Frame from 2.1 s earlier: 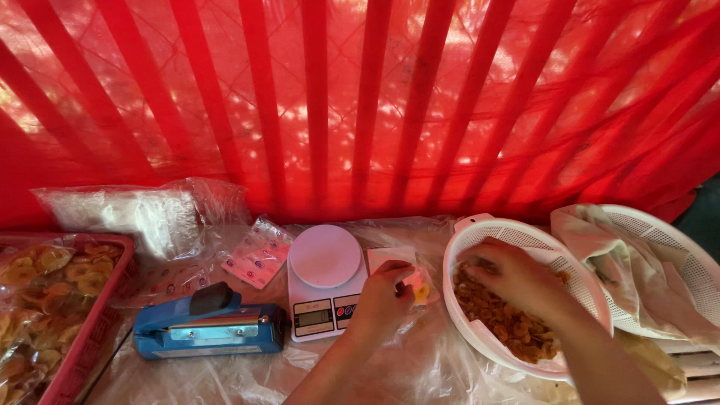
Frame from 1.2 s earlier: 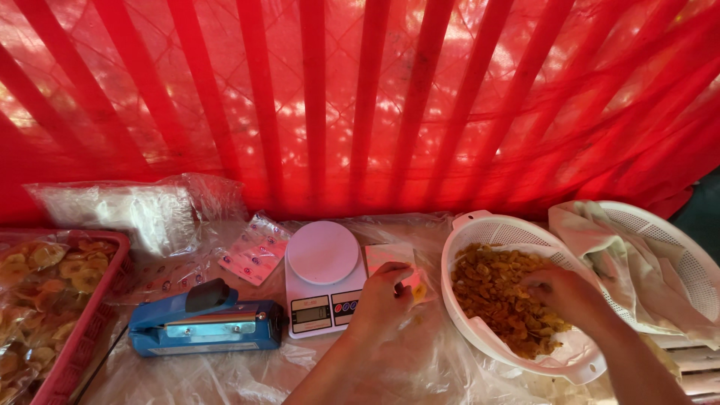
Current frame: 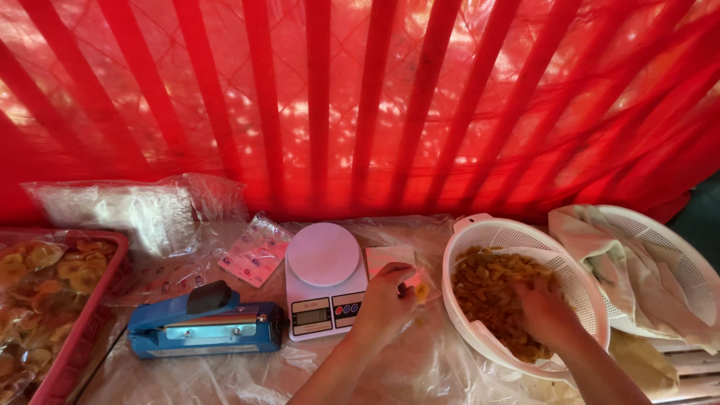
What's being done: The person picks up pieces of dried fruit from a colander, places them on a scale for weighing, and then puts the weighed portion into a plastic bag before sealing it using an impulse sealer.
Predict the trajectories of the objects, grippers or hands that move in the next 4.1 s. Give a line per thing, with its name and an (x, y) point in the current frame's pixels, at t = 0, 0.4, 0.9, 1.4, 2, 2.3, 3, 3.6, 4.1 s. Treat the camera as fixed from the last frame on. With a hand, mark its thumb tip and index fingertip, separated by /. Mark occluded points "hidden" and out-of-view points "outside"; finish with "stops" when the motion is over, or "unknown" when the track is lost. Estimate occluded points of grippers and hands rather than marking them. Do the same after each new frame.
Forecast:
small clear plastic bag: (419, 289) (411, 289) (414, 280) (412, 282) (423, 285) (413, 277) (415, 268) (418, 279) (411, 274)
left hand: (410, 292)/(413, 271) (404, 288)/(407, 269) (405, 281)/(409, 263) (403, 281)/(407, 262) (417, 288)/(421, 266) (405, 278)/(408, 258) (406, 269)/(409, 251) (411, 279)/(414, 260) (405, 275)/(409, 254)
right hand: (517, 321)/(515, 283) (535, 282)/(534, 271) (488, 303)/(479, 282) (520, 285)/(516, 281) (447, 273)/(441, 266) (506, 273)/(518, 259) (493, 278)/(474, 267) (481, 266)/(485, 263) (496, 289)/(501, 270)

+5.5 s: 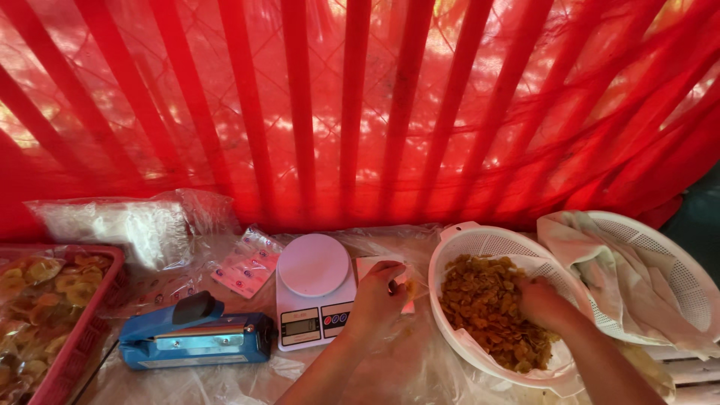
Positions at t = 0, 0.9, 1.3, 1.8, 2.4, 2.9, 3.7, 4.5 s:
small clear plastic bag: (407, 287) (405, 280) (402, 282) (404, 281) (398, 276) (405, 276) (416, 275) (412, 278)
dried fruit slice: hidden hidden hidden hidden hidden (480, 281) (430, 270) hidden
right hand: (516, 297)/(509, 280) (528, 293)/(513, 283) (501, 288)/(492, 281) (487, 274)/(486, 278) (489, 274)/(472, 265) (489, 286)/(482, 280) (432, 266)/(433, 259) (480, 272)/(477, 268)

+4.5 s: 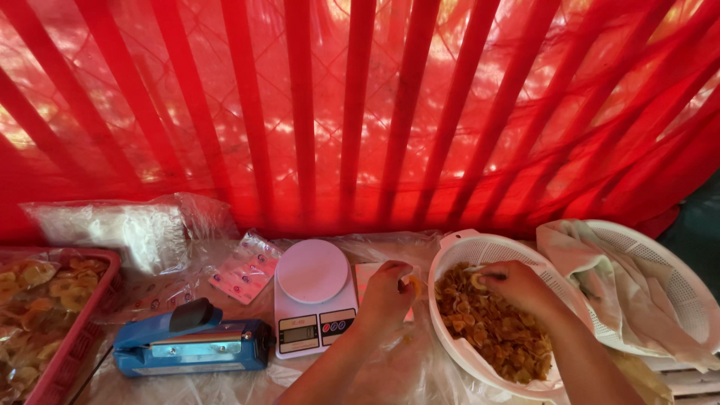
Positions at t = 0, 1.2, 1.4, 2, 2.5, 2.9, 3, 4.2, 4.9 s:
small clear plastic bag: (413, 283) (405, 274) (407, 277) (420, 281) (397, 289) (343, 321) (342, 318) (378, 269) (361, 276)
left hand: (410, 286)/(412, 268) (401, 279)/(404, 258) (402, 280)/(404, 260) (413, 284)/(416, 264) (389, 297)/(395, 271) (334, 331)/(341, 304) (331, 328)/(337, 300) (372, 270)/(376, 251) (358, 281)/(361, 260)
right hand: (481, 278)/(477, 274) (480, 283)/(477, 273) (476, 276)/(475, 270) (434, 271)/(436, 267) (477, 288)/(478, 279) (462, 288)/(461, 274) (460, 306)/(458, 281) (465, 343)/(452, 330) (494, 328)/(487, 324)

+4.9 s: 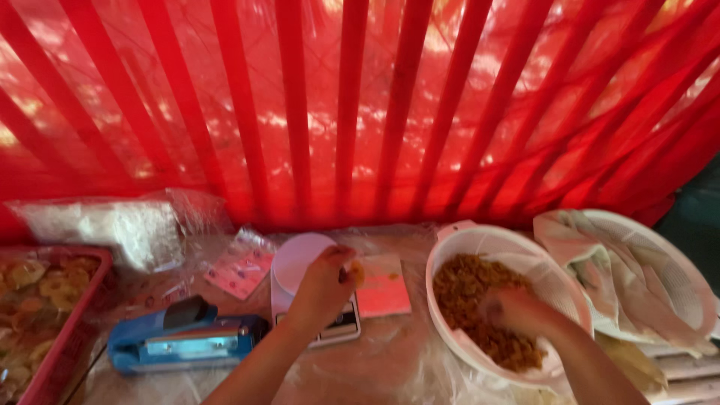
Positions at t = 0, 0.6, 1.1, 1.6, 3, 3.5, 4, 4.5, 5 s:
small clear plastic bag: (357, 272) (345, 284) (386, 279) (401, 281) (411, 298) (406, 282) (402, 284) (405, 282) (394, 281)
left hand: (353, 277)/(356, 256) (338, 284)/(345, 263) (378, 283)/(381, 261) (390, 286)/(394, 265) (407, 301)/(408, 278) (396, 284)/(401, 261) (393, 286)/(397, 264) (398, 285)/(401, 264) (392, 283)/(392, 262)
right hand: (490, 320)/(483, 316) (476, 264)/(481, 258) (479, 267)/(481, 259) (423, 270)/(420, 265) (419, 292)/(419, 282) (499, 315)/(488, 298) (487, 272)/(484, 264) (449, 272)/(456, 267) (496, 267)/(506, 273)

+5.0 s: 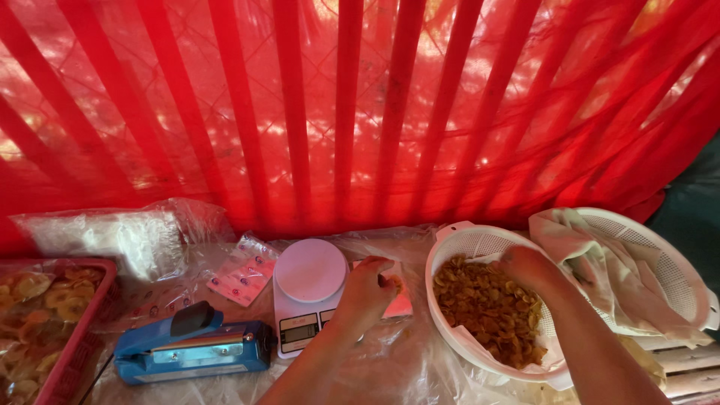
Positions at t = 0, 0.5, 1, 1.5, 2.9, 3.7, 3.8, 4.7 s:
small clear plastic bag: (394, 282) (394, 284) (388, 279) (389, 280) (391, 288) (407, 288) (407, 291) (385, 275)
dried fruit slice: hidden hidden hidden hidden hidden (469, 248) (443, 257) (399, 326)
left hand: (392, 284)/(391, 264) (386, 285)/(388, 264) (380, 280)/(382, 259) (380, 285)/(384, 262) (386, 288)/(390, 266) (399, 294)/(404, 274) (400, 294)/(404, 272) (380, 279)/(383, 258)
right hand: (493, 266)/(504, 272) (495, 263)/(494, 263) (472, 281)/(471, 279) (472, 316)/(468, 298) (495, 292)/(488, 288) (477, 252)/(478, 251) (451, 258)/(449, 255) (497, 279)/(503, 285)

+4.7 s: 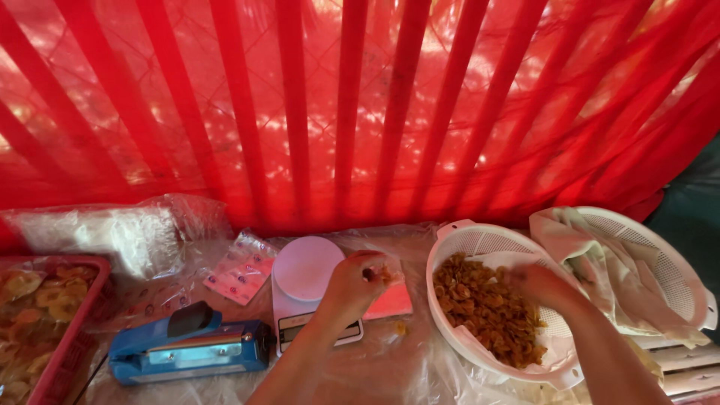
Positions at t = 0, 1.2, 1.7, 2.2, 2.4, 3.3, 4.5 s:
small clear plastic bag: (386, 275) (386, 281) (416, 302) (384, 275) (379, 274) (392, 299) (393, 295)
left hand: (381, 279)/(384, 257) (385, 286)/(387, 272) (413, 310)/(419, 290) (377, 280)/(379, 257) (373, 278)/(375, 255) (379, 302)/(388, 282) (383, 304)/(387, 283)
right hand: (498, 279)/(503, 285) (497, 310)/(496, 301) (435, 286)/(429, 279) (423, 325)/(414, 317) (402, 350)/(397, 335) (423, 293)/(414, 288) (487, 280)/(479, 270)

